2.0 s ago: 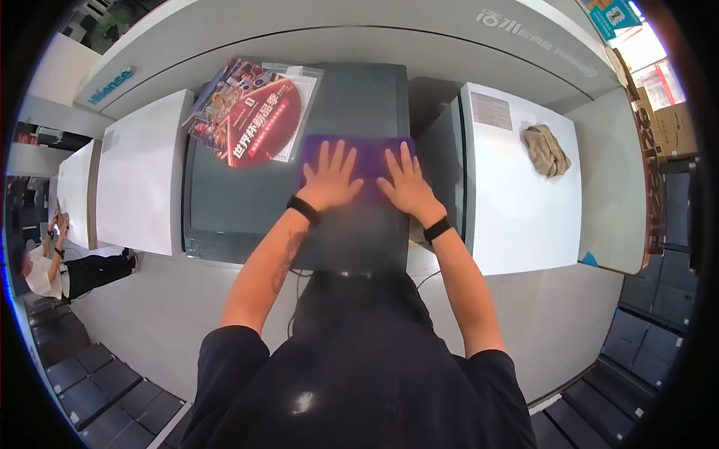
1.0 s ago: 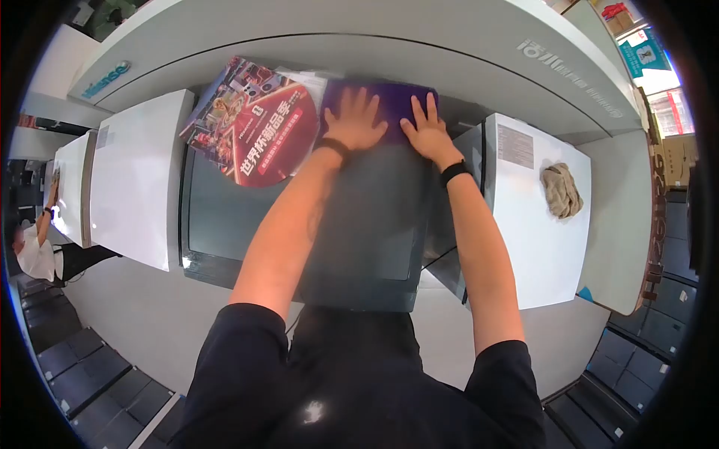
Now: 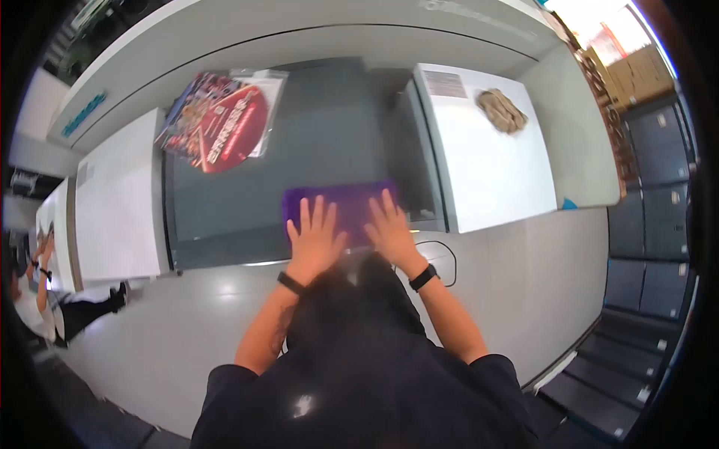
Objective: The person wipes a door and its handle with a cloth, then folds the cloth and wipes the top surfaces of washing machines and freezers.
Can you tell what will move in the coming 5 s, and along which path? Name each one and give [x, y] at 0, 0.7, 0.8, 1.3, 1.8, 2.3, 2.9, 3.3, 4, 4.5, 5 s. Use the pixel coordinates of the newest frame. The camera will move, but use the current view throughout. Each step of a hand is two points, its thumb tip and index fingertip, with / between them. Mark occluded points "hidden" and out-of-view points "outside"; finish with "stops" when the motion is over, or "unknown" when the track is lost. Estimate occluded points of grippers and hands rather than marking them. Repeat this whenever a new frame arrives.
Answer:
purple cloth: [342, 214] [500, 186] [507, 176] [483, 191] [471, 171] [454, 115] [459, 135] [477, 199] [473, 201] [464, 216] [395, 315]
left hand: [342, 236]/[331, 204] [466, 194]/[469, 182] [481, 192]/[481, 177] [460, 210]/[442, 194] [457, 183]/[431, 187] [450, 126]/[429, 128] [452, 138]/[436, 139] [467, 214]/[450, 213] [461, 212]/[447, 214] [453, 214]/[447, 214] [395, 317]/[391, 315]
right hand: [370, 228]/[375, 202] [509, 198]/[511, 188] [510, 192]/[517, 176] [490, 215]/[493, 191] [468, 185]/[472, 154] [446, 126]/[444, 100] [450, 146]/[450, 121] [464, 218]/[468, 187] [460, 210]/[467, 183] [460, 220]/[466, 207] [400, 320]/[399, 313]

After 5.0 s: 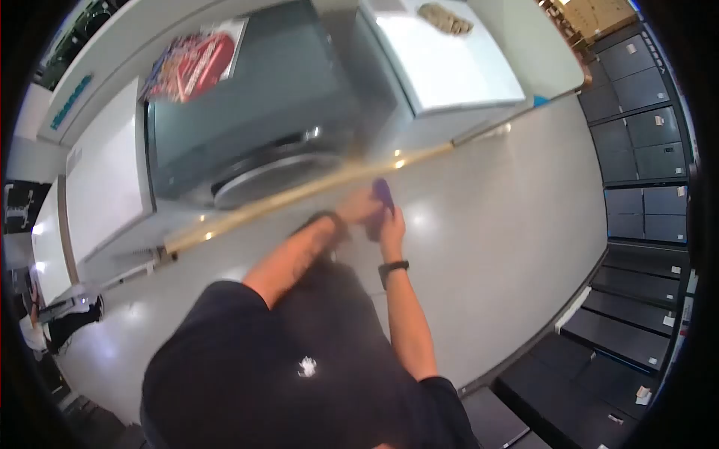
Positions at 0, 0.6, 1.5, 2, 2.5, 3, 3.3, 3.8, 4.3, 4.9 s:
purple cloth: [381, 207] [184, 241] [111, 210] [115, 195] [111, 136] [114, 106] [115, 113] [112, 170] [111, 227] [101, 218]
left hand: [380, 206]/[377, 208] [175, 238]/[185, 236] [111, 235]/[103, 224] [113, 208]/[106, 192] [107, 146]/[105, 133] [109, 114]/[108, 106] [112, 123]/[110, 112] [107, 183]/[105, 165] [112, 241]/[108, 222] [99, 227]/[96, 214]
right hand: [387, 211]/[385, 207] [191, 235]/[193, 223] [121, 225]/[119, 205] [123, 199]/[121, 175] [115, 139]/[124, 116] [118, 109]/[129, 89] [118, 116]/[129, 95] [118, 177]/[125, 153] unknown

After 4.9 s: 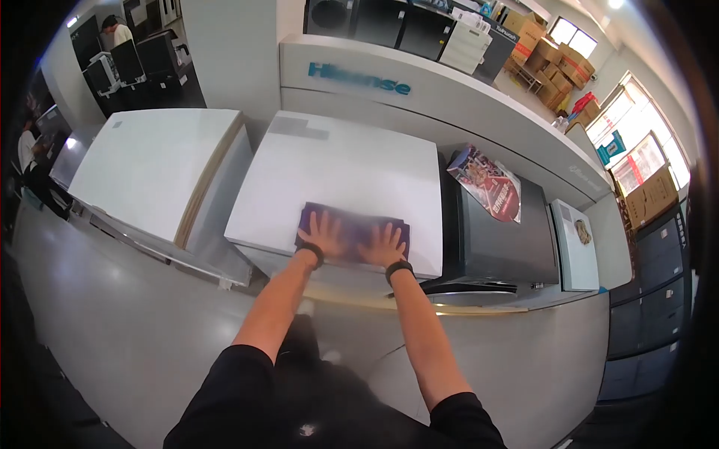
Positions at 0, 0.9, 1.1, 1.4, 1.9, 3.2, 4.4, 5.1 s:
purple cloth: [353, 235] [361, 140] [363, 135] [358, 146] [323, 209] [296, 162] [305, 130] [296, 208]
left hand: [348, 243]/[337, 222] [358, 142]/[349, 130] [360, 135]/[352, 124] [355, 146]/[348, 133] [313, 215]/[307, 194] [287, 165]/[283, 149] [302, 132]/[297, 121] [290, 210]/[287, 193]
right hand: [359, 245]/[378, 225] [364, 143]/[382, 136] unknown

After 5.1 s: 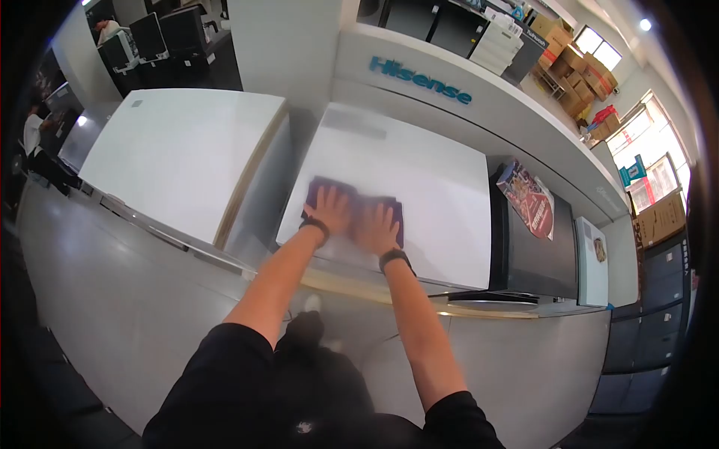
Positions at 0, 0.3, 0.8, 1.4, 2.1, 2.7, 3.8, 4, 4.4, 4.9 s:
purple cloth: [354, 214] [348, 232] [357, 183] [365, 139] [362, 125] [344, 196] [339, 182] [343, 159] [352, 125] [349, 140]
left hand: [349, 217]/[344, 197] [343, 238]/[337, 214] [347, 191]/[353, 172] [360, 143]/[364, 131] [355, 127]/[348, 114] [333, 204]/[326, 181] [327, 187]/[312, 165] [330, 161]/[317, 144] [338, 123]/[326, 112] [330, 141]/[319, 129]
right hand: [356, 227]/[369, 208] [350, 247]/[364, 226] [350, 203]/[365, 184] [359, 152]/[375, 141] [365, 133]/[382, 123] [349, 208]/[367, 190] [334, 190]/[355, 171] [337, 164]/[358, 150] [345, 129]/[362, 119] [341, 145]/[357, 134]

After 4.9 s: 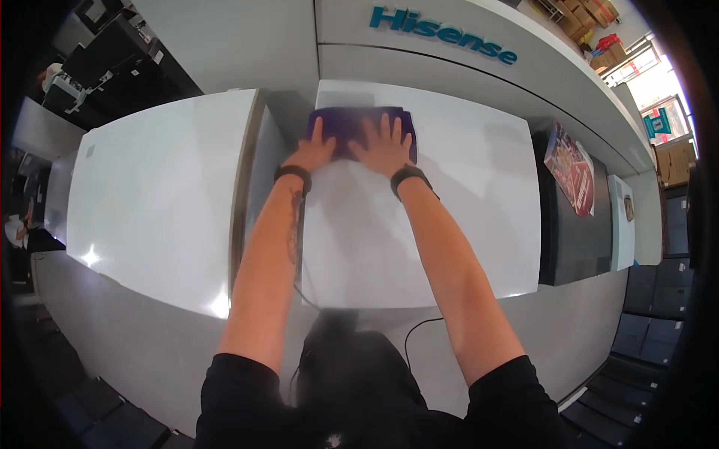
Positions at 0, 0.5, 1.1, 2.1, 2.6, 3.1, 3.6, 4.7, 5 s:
purple cloth: [362, 134] [361, 232] [363, 223] [362, 100] [361, 113] [364, 202] [362, 238] [362, 90] [361, 91]
left hand: [335, 141]/[315, 122] [335, 245]/[311, 210] [341, 226]/[315, 193] [348, 95]/[323, 81] [345, 112]/[321, 96] [346, 205]/[318, 178] [344, 240]/[316, 210] [351, 84]/[327, 75] [352, 82]/[330, 75]

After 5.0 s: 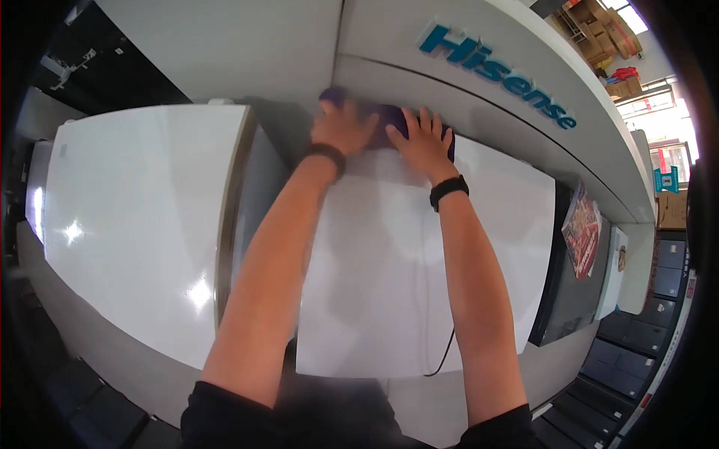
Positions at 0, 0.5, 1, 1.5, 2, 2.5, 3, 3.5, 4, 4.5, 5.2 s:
purple cloth: [385, 126] [378, 173] [364, 280] [378, 192] [385, 127] [382, 129] [384, 132] [385, 132] [372, 185] [359, 335] [369, 305]
left hand: [376, 114]/[347, 95] [365, 179]/[343, 142] [346, 292]/[321, 252] [361, 191]/[335, 151] [365, 126]/[348, 96] [369, 116]/[347, 93] [367, 118]/[346, 100] [366, 116]/[347, 98] [351, 187]/[329, 150] [339, 346]/[319, 317] [355, 311]/[312, 271]
right hand: [390, 133]/[408, 109] [376, 194]/[398, 157] [363, 296]/[383, 264] [377, 201]/[397, 176] [390, 130]/[398, 109] [396, 163]/[400, 115] [394, 171]/[403, 113] [395, 165]/[406, 112] [366, 225]/[389, 175] [361, 350]/[377, 324] [361, 318]/[391, 284]

